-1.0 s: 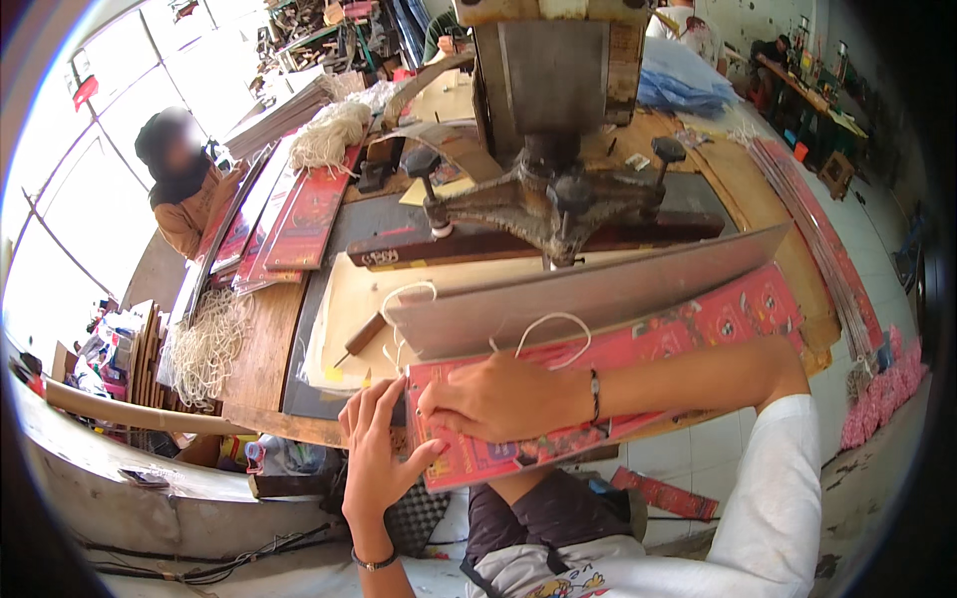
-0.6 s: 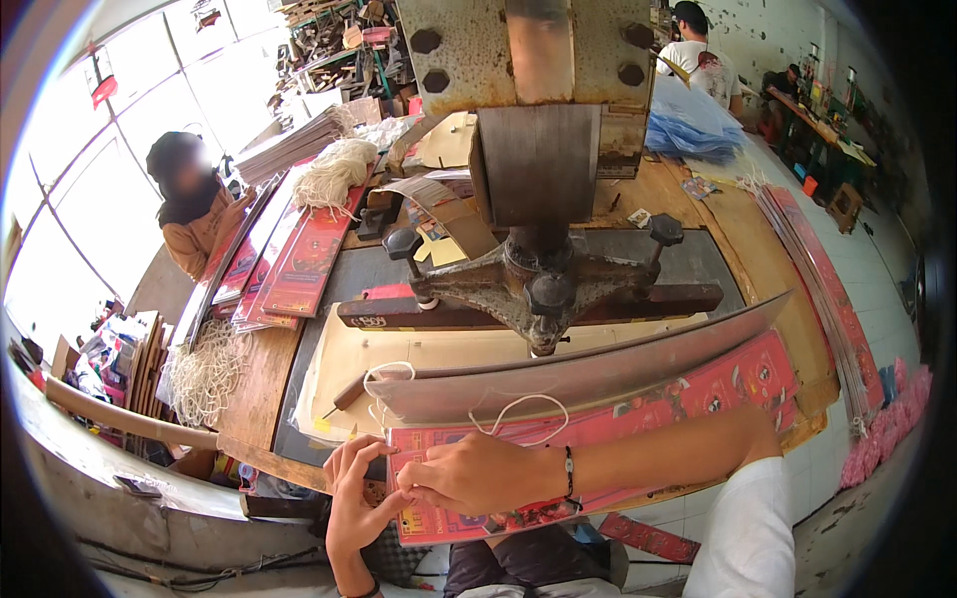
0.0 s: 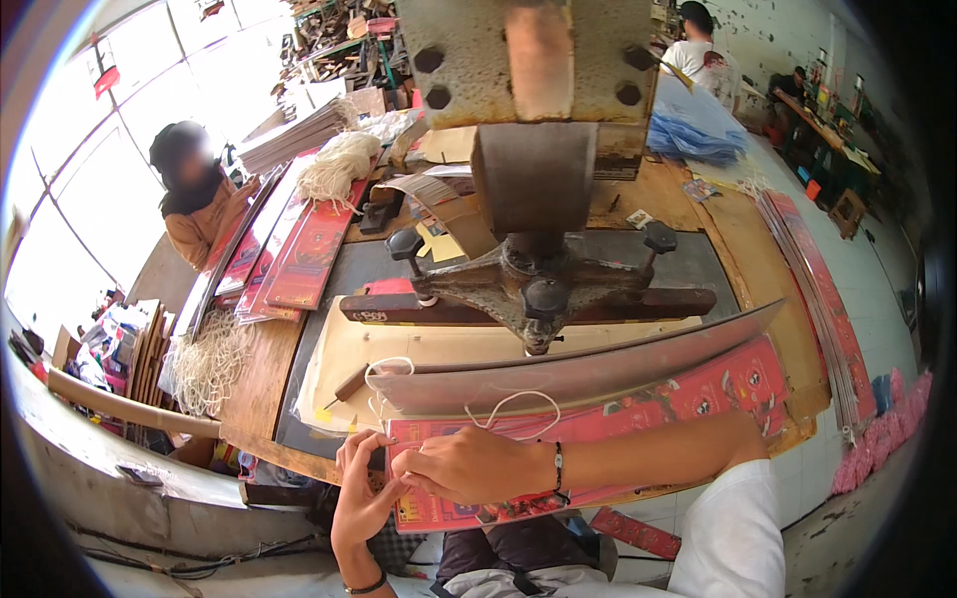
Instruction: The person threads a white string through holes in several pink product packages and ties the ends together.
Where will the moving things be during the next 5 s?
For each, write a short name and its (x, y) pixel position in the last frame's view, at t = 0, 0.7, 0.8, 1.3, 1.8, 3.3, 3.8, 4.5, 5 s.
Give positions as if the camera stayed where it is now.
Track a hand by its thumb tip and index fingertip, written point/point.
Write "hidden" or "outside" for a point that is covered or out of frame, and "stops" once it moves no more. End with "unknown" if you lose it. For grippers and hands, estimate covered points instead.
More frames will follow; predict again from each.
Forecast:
white string: (517, 395) (512, 397) (512, 397) (510, 403) (450, 446) (441, 435) (441, 437) (442, 441) (442, 445)
pink product package: (592, 441) (588, 441) (588, 437) (573, 448) (529, 464) (499, 474) (492, 476) (490, 474) (483, 473)
left hand: (413, 482)/(389, 441) (402, 478)/(382, 444) (401, 476)/(379, 441) (400, 476)/(378, 440) (408, 460)/(387, 440) stops
right hand: (413, 479)/(414, 470) (412, 485)/(396, 467) (414, 487)/(399, 471) (416, 477)/(408, 466) (418, 463)/(410, 454) (424, 449)/(416, 441) (423, 452)/(413, 443) (418, 450)/(420, 445) (421, 451)/(412, 445)

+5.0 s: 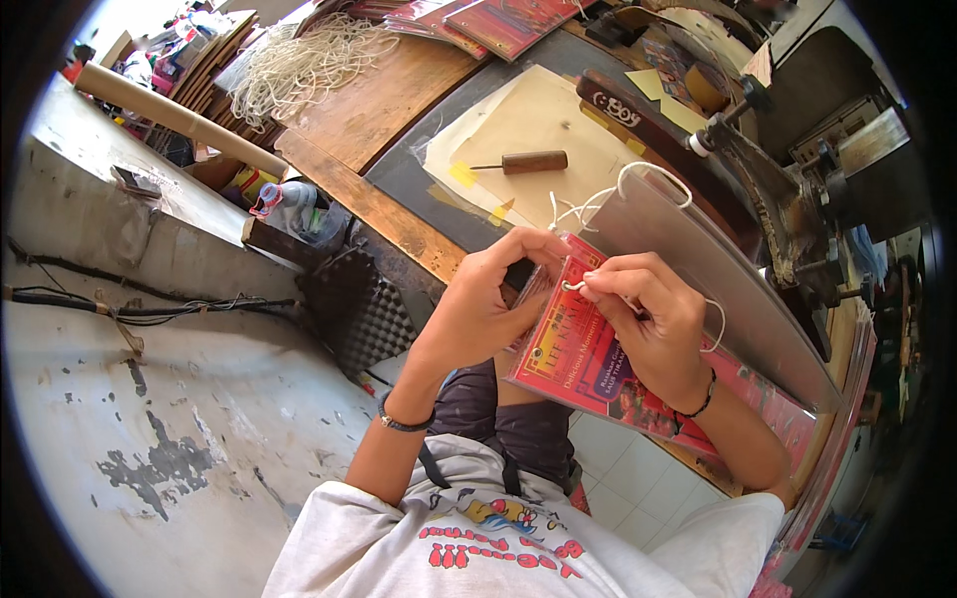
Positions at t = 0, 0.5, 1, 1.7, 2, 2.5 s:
white string: (628, 303) (614, 310) (624, 310) (611, 312) (618, 307) (608, 300)
right hand: (589, 294)/(593, 282) (589, 294)/(582, 281) (597, 293)/(583, 275) (581, 301)/(574, 284) (584, 300)/(574, 279) (584, 294)/(582, 272)

